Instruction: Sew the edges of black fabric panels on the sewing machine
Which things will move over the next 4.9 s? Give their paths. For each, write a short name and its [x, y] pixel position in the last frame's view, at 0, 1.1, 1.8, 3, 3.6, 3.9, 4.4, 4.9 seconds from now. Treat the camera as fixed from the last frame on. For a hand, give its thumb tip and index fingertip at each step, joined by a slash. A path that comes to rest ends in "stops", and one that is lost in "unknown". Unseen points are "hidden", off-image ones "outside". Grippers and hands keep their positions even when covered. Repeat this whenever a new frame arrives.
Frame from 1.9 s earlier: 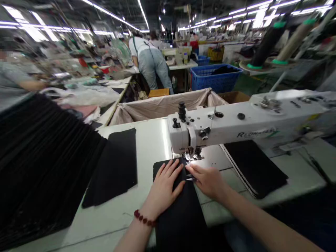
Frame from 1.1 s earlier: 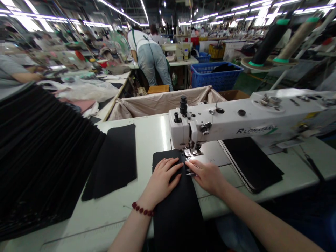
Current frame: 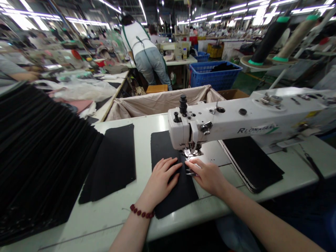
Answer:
black fabric panel: [171, 168] [165, 142] [163, 138] [163, 152] [156, 219] [171, 210] [174, 208] [172, 205]
metal thread snips: [191, 173] [191, 173] [192, 173] [195, 171] [201, 191] [231, 199] [238, 223] [236, 215]
left hand: [177, 174]/[183, 165] [175, 171]/[181, 162] [177, 170]/[179, 156] [171, 167]/[166, 156] outside/[169, 233] [200, 227]/[206, 206] [219, 220]/[223, 217] [223, 225]/[223, 217]
right hand: [195, 175]/[186, 163] [196, 174]/[187, 163] [197, 175]/[187, 164] [199, 174]/[190, 164] [208, 193]/[194, 183] [231, 199]/[217, 185] [241, 230]/[242, 229] [238, 220]/[239, 222]

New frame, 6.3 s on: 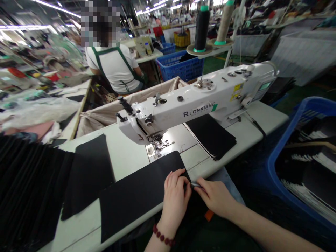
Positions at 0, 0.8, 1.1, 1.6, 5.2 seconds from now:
black fabric panel: [143, 193] [142, 192] [144, 190] [149, 188] hidden
metal thread snips: [196, 185] [195, 184] [200, 179] [190, 182] [221, 156]
left hand: [187, 185]/[189, 185] [188, 184]/[190, 185] [171, 202]/[174, 206] [117, 237]/[125, 217] unknown
right hand: [198, 189]/[200, 190] [196, 188]/[199, 190] [199, 183]/[202, 185] [192, 183]/[183, 181] [227, 159]/[219, 147]

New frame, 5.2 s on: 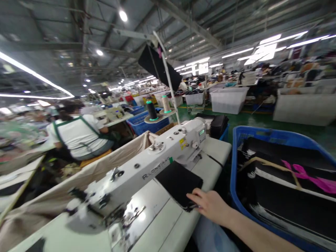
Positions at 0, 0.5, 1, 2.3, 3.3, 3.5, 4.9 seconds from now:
black fabric panel: [180, 183] [181, 187] outside outside outside outside outside
metal thread snips: [193, 206] [195, 205] hidden [132, 248] stops
right hand: [199, 207]/[189, 196] [203, 202]/[189, 199] outside [140, 241]/[125, 238] stops

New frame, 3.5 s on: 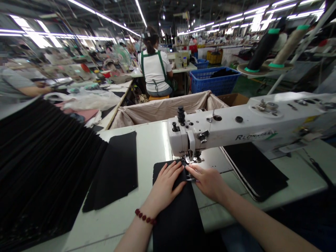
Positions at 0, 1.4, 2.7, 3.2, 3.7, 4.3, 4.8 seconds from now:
black fabric panel: [176, 208] [173, 179] [165, 147] [163, 144] [162, 143] [162, 146] [153, 216]

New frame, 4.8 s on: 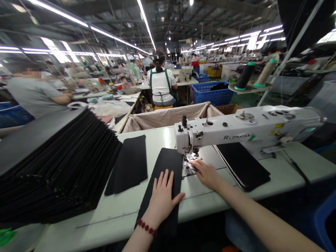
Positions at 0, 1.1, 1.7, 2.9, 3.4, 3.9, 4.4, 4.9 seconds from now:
black fabric panel: [163, 190] [172, 203] [173, 201] hidden hidden [88, 115] stops
black fabric panel: [243, 165] [243, 165] [243, 165] [243, 165] [243, 165] [223, 186] [176, 204] [180, 196]
metal thread snips: [195, 170] [226, 204] [216, 207] [230, 200] [251, 189] [220, 239] [192, 174] [192, 172]
left hand: [180, 191]/[173, 172] [208, 208]/[211, 208] [206, 213]/[209, 213] unknown
right hand: [198, 172]/[190, 163] [224, 206]/[224, 207] [219, 209]/[222, 214] [221, 203]/[213, 190] [248, 192]/[244, 176] [226, 238]/[216, 231] [195, 176]/[187, 168] [195, 174]/[188, 163]

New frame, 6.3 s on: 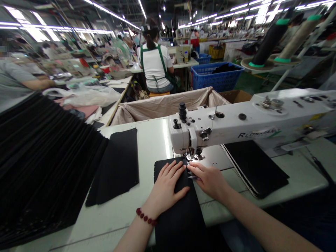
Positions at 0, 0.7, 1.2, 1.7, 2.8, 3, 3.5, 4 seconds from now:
black fabric panel: [178, 205] [177, 198] [176, 185] [173, 171] [166, 144] [164, 142] stops
left hand: [187, 187]/[187, 167] [182, 183]/[187, 171] [181, 181]/[186, 170] [179, 180]/[185, 171] [178, 176]/[182, 165] [179, 174]/[180, 161] [179, 174]/[180, 158] [180, 174]/[179, 158]

